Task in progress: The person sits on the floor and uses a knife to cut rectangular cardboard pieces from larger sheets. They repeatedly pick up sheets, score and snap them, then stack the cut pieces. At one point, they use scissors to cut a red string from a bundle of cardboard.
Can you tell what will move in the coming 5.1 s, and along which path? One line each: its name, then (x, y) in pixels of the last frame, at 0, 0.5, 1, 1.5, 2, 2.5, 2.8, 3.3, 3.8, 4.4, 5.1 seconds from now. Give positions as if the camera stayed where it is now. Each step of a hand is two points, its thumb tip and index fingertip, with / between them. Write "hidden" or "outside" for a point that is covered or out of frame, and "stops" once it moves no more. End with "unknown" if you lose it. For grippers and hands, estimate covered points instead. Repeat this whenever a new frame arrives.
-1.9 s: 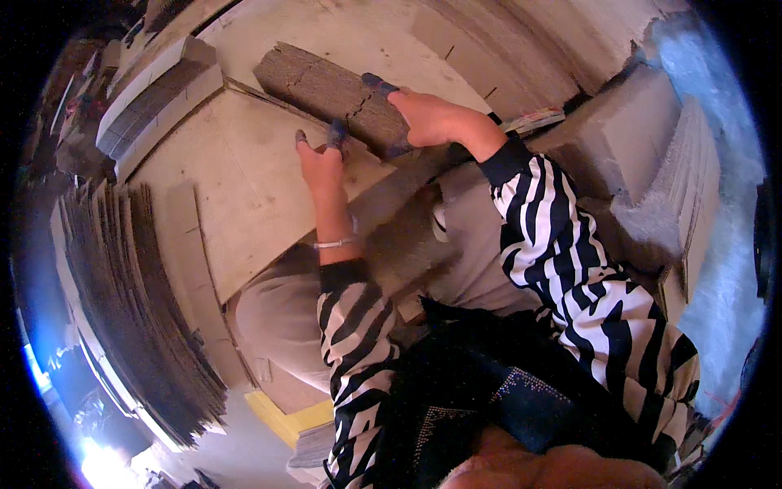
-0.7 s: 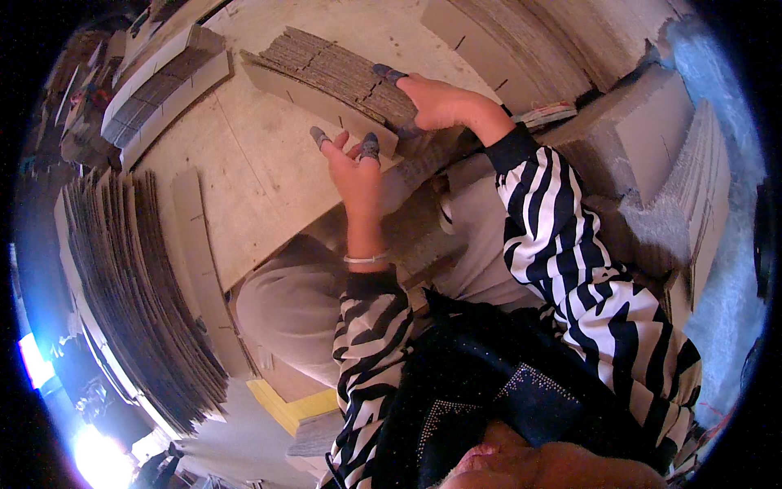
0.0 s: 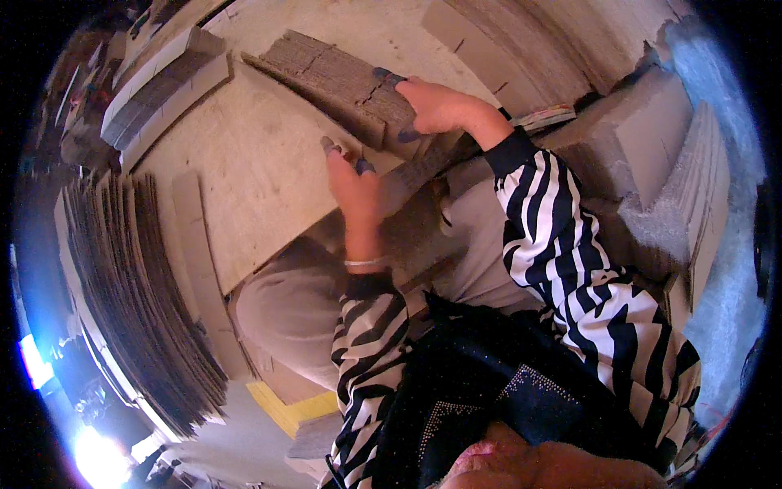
bundle of slotted cardboard strips: (342, 88) (340, 82) (340, 90) (340, 88) (349, 87) (335, 131) (342, 102) (402, 76) (435, 56) (450, 58) (458, 62)
left hand: (364, 164)/(332, 141) (393, 120)/(340, 118) (349, 146)/(307, 138) (310, 185)/(283, 171) (351, 171)/(361, 166) (342, 179)/(341, 169) (373, 137)/(352, 117) (443, 132)/(419, 108) (479, 149)/(462, 116) (456, 138)/(442, 109) (447, 127)/(452, 123)
right hand: (416, 124)/(402, 97) (416, 125)/(402, 98) (410, 127)/(398, 100) (406, 124)/(398, 92) (394, 119)/(394, 88) (383, 145)/(374, 127) (398, 127)/(392, 104) (443, 108)/(442, 98) (490, 108)/(496, 97) (492, 131)/(498, 106) (512, 176)/(513, 143)

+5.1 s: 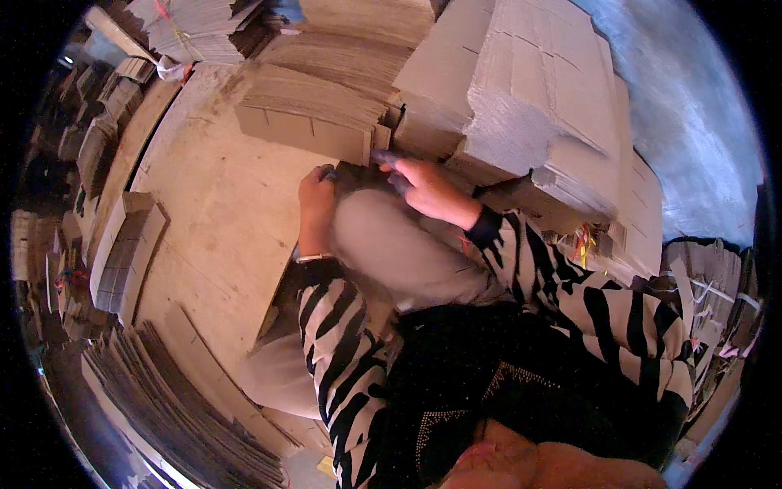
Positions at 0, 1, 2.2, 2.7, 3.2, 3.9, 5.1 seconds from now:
bundle of slotted cardboard strips: (308, 116) (315, 120) (317, 126) (334, 114) stops
left hand: (330, 175)/(336, 168) (318, 128)/(316, 137) (289, 186)/(301, 182) (338, 169)/(330, 150) (379, 193)/(382, 179) (457, 135)/(448, 107) (517, 148)/(518, 123)
right hand: (400, 183)/(380, 155) (398, 199)/(394, 194) (371, 180)/(364, 178) (392, 174)/(375, 146) (528, 281)/(524, 270) (587, 140)/(566, 132) (577, 116)/(546, 104)

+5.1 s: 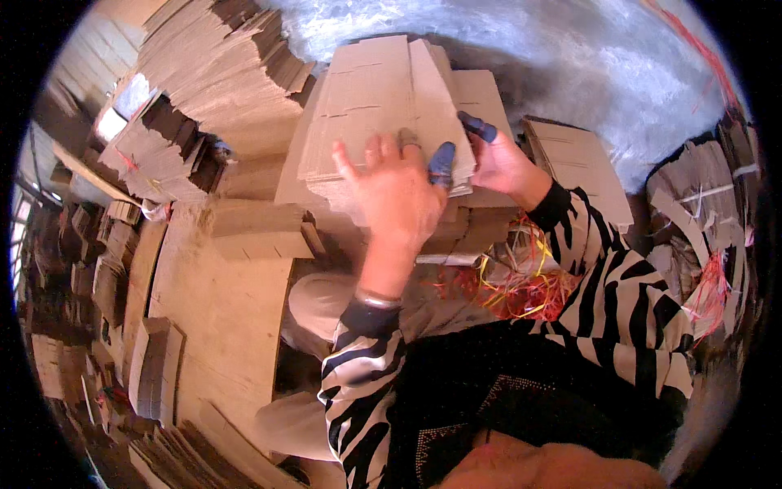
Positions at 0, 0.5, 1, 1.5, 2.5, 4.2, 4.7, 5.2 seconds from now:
thick stack of slotted cardboard sheets: (385, 116) (422, 85) (388, 136) (402, 130) (401, 121) (448, 88) (465, 84) (418, 167)
left hand: (422, 182)/(410, 155) (517, 182)/(486, 152) (407, 181)/(394, 147) (360, 159)/(342, 153) (411, 169)/(402, 138) (425, 162)/(406, 118) (412, 185)/(397, 130) (347, 300)/(281, 246)
right hand: (469, 112)/(436, 120) (530, 154)/(517, 124) (488, 140)/(459, 139) (496, 124)/(463, 134) (469, 112)/(440, 120) (506, 148)/(496, 112) (476, 187)/(531, 128) (405, 266)/(478, 159)

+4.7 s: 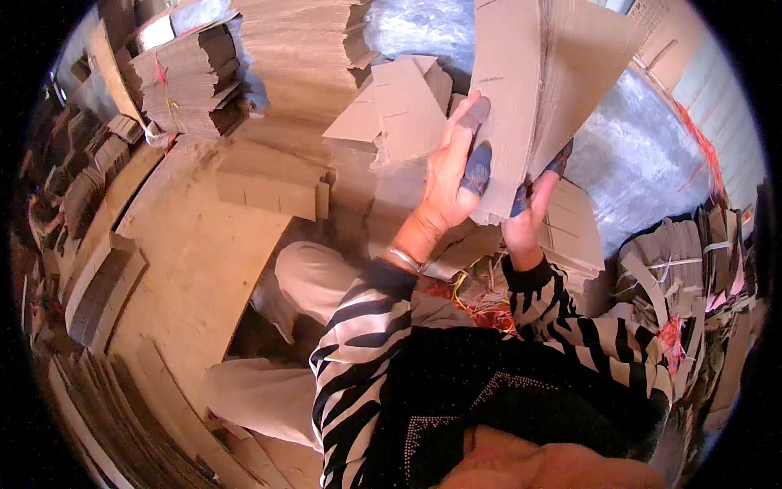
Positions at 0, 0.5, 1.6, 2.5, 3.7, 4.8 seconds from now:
thick stack of slotted cardboard sheets: (532, 98) (517, 120) (242, 209) (250, 205) (262, 188) (220, 219)
left hand: (482, 150)/(484, 108) (443, 197)/(423, 126) (280, 246)/(279, 243) (198, 200)/(198, 202) (227, 194)/(216, 182) (191, 391)/(171, 379)
right hand: (518, 172)/(563, 144) (477, 197)/(543, 136) (306, 203)/(306, 190) (319, 253)/(320, 237) (356, 263)/(347, 254) (262, 209)/(255, 198)

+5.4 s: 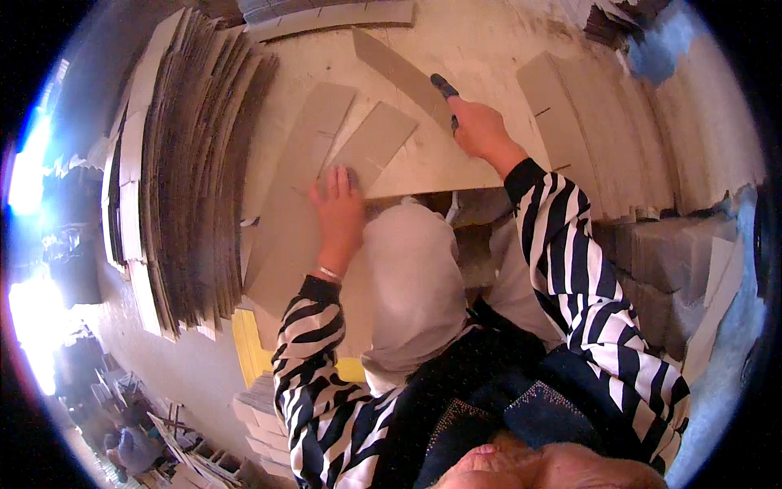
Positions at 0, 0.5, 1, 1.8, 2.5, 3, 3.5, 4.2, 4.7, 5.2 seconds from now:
long slotted cardboard strip: (348, 171) (362, 156) (409, 161) (415, 154) (441, 155) (423, 158) stops
long slotted cardboard strip: (299, 159) (299, 159) (299, 159) (353, 136) (352, 134) (369, 112) (385, 94) (374, 106) (361, 119) (344, 128)
short slotted cardboard strip: (409, 83) (357, 99) (413, 94) (377, 90) (405, 86) (459, 73) (461, 61) stops
short slotted cardboard strip: hidden hidden hidden hidden hidden hidden (576, 121) (416, 67) (399, 93) (379, 106)
short slotted cardboard strip: hidden hidden hidden hidden hidden hidden hidden hidden (362, 47) (416, 92)
left hand: (354, 206)/(348, 187) (359, 155)/(362, 155) (342, 157)/(326, 139) (333, 128)/(332, 125) (307, 143)/(301, 128) (278, 168)/(268, 149) (340, 162)/(326, 150) (334, 147)/(331, 139) (337, 146)/(329, 143) (333, 137)/(325, 127)
right hand: (458, 123)/(452, 108) (421, 136)/(410, 129) (442, 136)/(432, 120) (430, 135)/(413, 123) (441, 128)/(425, 114) (493, 91)/(493, 76) (597, 175)/(604, 155) (466, 76)/(473, 69) (464, 97)/(471, 90) (452, 121)/(442, 114)

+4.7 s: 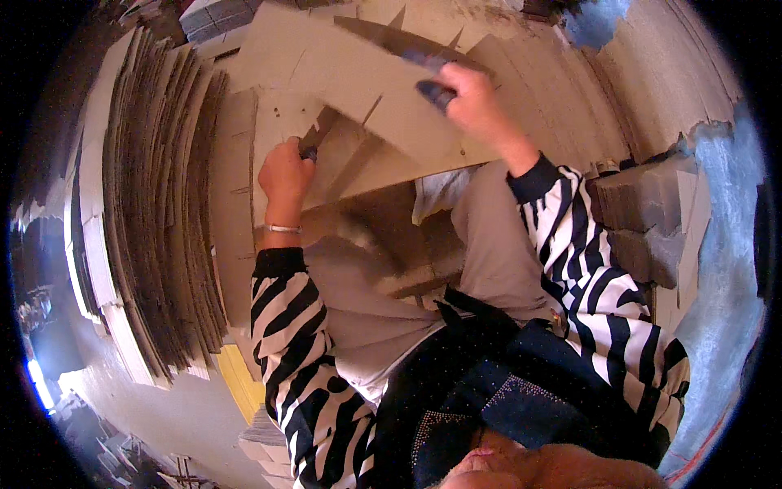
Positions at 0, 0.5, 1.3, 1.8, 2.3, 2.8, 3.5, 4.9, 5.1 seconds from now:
long slotted cardboard strip: (360, 159) (360, 159) (371, 154) (375, 159) (395, 159) (408, 125) stops
long slotted cardboard strip: (324, 125) (309, 133) (329, 115) (329, 115) (338, 116) (338, 101) (347, 95) (355, 92) (333, 101)
short slotted cardboard strip: (360, 92) (349, 110) (353, 118) (348, 133) (357, 137) (366, 142) (363, 148) stops
short slotted cardboard strip: (330, 43) (388, 77) (388, 77) (388, 77) (388, 77) (379, 72) (399, 69) (388, 92) (377, 99)
left hand: (302, 155)/(293, 154) (297, 146)/(288, 138) (348, 171)/(351, 158) (330, 155)/(321, 146) (305, 162)/(300, 156) (320, 123)/(309, 110) (315, 134)/(311, 123) (321, 125)/(310, 109) (269, 148)/(252, 143)
right hand: (424, 87)/(430, 80) (416, 109)/(406, 104) (429, 148)/(416, 136) (440, 170)/(427, 158) (437, 178)/(424, 167) (418, 80)/(417, 65) (429, 73)/(423, 54) (411, 107)/(405, 97) (459, 76)/(458, 69)

